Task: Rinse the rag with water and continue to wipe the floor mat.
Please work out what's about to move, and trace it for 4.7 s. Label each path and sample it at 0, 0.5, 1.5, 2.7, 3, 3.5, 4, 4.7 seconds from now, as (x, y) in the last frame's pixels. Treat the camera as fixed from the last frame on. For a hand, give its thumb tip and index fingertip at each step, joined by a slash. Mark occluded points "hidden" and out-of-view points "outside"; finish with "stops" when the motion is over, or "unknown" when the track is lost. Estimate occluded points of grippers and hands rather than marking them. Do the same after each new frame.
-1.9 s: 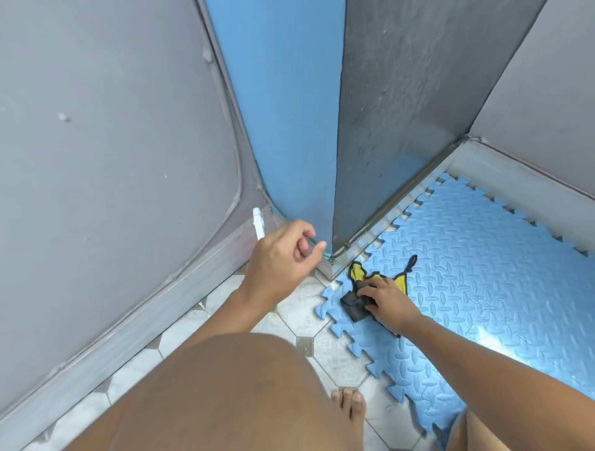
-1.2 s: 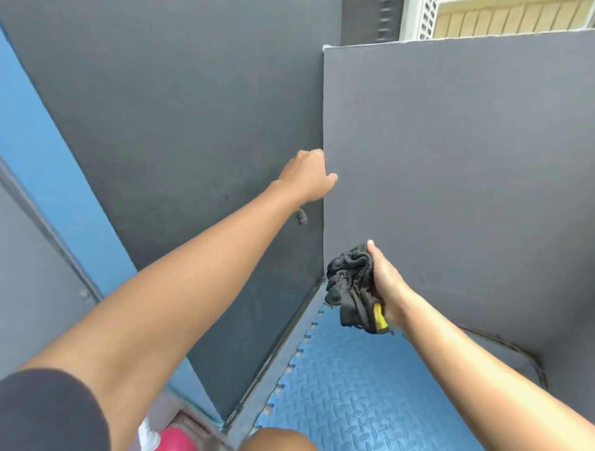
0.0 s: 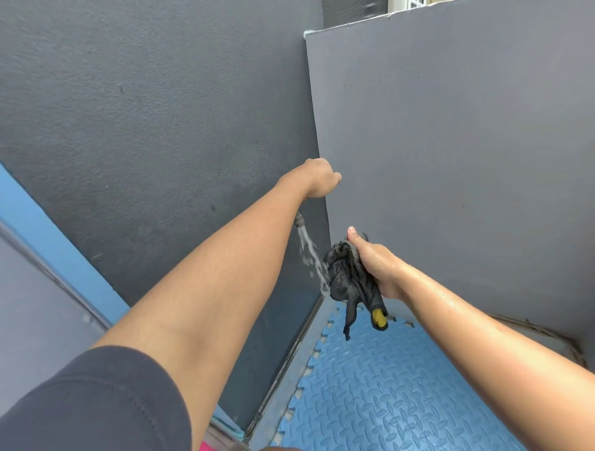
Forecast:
yellow and dark gray rag: (353, 279) (356, 269) (381, 340) (505, 376) (451, 394) (491, 390) outside outside
faucet with blue lever handle: (299, 216) (301, 216) (288, 197) hidden hidden hidden hidden hidden
left hand: (330, 175)/(320, 187) (327, 171)/(323, 184) (386, 216)/(381, 213) (327, 382)/(322, 363) (326, 382)/(321, 365) (322, 378)/(322, 365) stops
right hand: (347, 228)/(337, 262) (349, 212)/(346, 245) (369, 294)/(364, 325) (501, 384)/(508, 374) (438, 415)/(442, 395) (481, 388)/(494, 381) outside outside

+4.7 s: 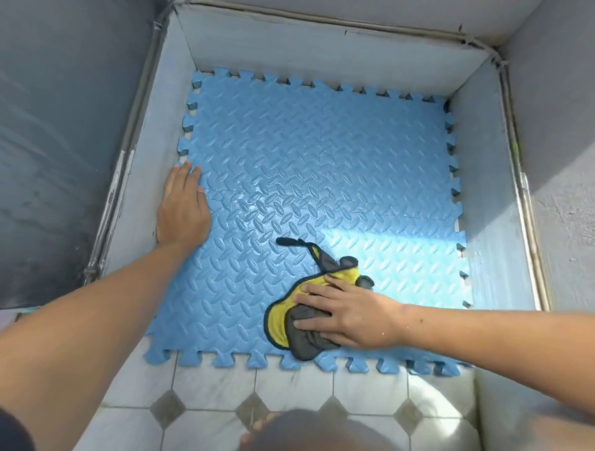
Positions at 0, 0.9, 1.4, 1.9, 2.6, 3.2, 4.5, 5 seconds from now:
yellow and dark gray rag: (309, 309) (284, 303) (345, 290) (417, 220) (407, 196) (290, 186) (395, 129) (247, 182)
left hand: (195, 188)/(193, 170) (197, 187)/(194, 170) (205, 188)/(192, 169) (206, 188)/(192, 171) (207, 189)/(194, 171) (207, 189)/(194, 171) (209, 187)/(198, 167) (182, 289)/(164, 262)
right hand: (322, 329)/(301, 317) (305, 318)/(285, 303) (353, 317)/(335, 306) (427, 242)/(422, 224) (413, 197)/(413, 175) (302, 210)/(289, 190) (411, 163)/(415, 127) (264, 228)/(239, 197)

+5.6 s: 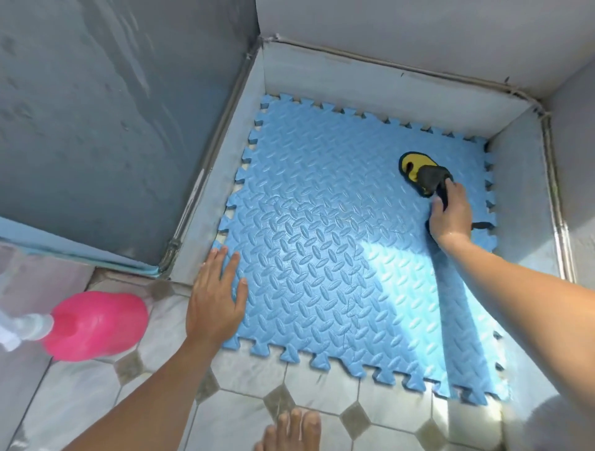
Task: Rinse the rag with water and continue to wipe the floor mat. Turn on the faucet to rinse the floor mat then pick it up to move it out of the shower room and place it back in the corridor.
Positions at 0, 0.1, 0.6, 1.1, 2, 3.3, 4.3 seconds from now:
yellow and dark gray rag: (428, 177) (425, 174) (299, 135) (402, 170) (296, 243) (164, 370) (146, 365)
blue foam floor mat: (363, 232) (363, 232) (363, 232) (363, 232) (363, 232) (363, 232) (374, 247)
left hand: (240, 281)/(233, 256) (240, 280)/(233, 255) (239, 280)/(233, 255) (239, 280)/(233, 254) (243, 278)/(234, 254) (167, 324)/(176, 312) (250, 205)/(231, 218)
right hand: (436, 204)/(446, 184) (415, 198)/(430, 182) (287, 164)/(291, 146) (428, 196)/(427, 173) (321, 268)/(322, 251) (242, 302)/(223, 308) (323, 146)/(321, 149)

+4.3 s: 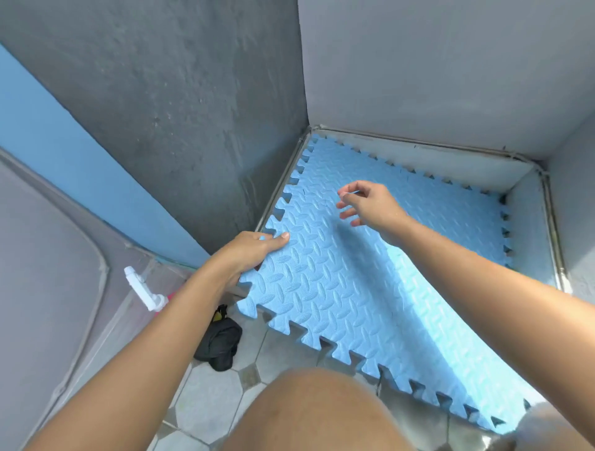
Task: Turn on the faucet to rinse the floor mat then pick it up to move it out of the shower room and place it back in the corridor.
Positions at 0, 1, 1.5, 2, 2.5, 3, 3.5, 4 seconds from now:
blue foam floor mat: (390, 274) (302, 210) (305, 214) (309, 213) (307, 200) (312, 207) (291, 209) (288, 210)
left hand: (294, 230)/(281, 241) (214, 122)/(185, 150) (215, 119)/(193, 145) (215, 106)/(180, 160) (214, 116)/(179, 162) (252, 102)/(230, 126) (239, 108)/(223, 125) (238, 109)/(226, 128)
right hand: (342, 196)/(341, 198) outside outside (301, 54)/(324, 54) (312, 226)/(337, 198) (271, 86)/(296, 70) (337, 62)/(350, 69) (314, 122)/(333, 107)

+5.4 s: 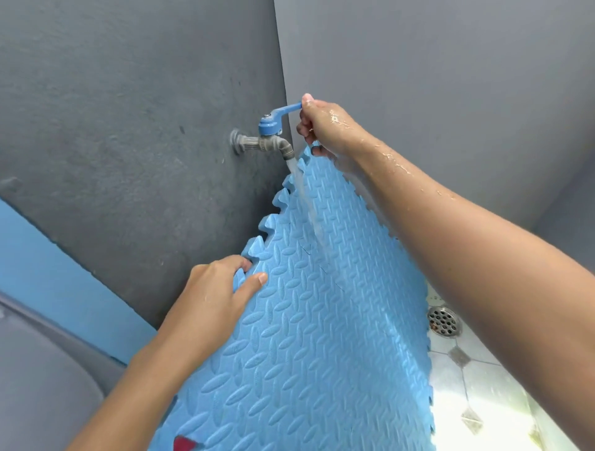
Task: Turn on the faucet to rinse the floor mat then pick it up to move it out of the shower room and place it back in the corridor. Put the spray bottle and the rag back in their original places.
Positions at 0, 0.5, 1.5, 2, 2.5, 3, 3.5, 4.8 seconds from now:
blue foam floor mat: (321, 330) (322, 265) hidden hidden hidden hidden hidden hidden
pink spray bottle with white trigger: (184, 444) (184, 444) (184, 444) (184, 444) (184, 444) (184, 444) (184, 444) outside
faucet with blue lever handle: (272, 128) (252, 77) (252, 77) hidden hidden hidden hidden hidden
left hand: (262, 269)/(253, 270) (278, 259)/(274, 255) unknown
right hand: (307, 101)/(308, 126) (345, 131)/(307, 135) unknown

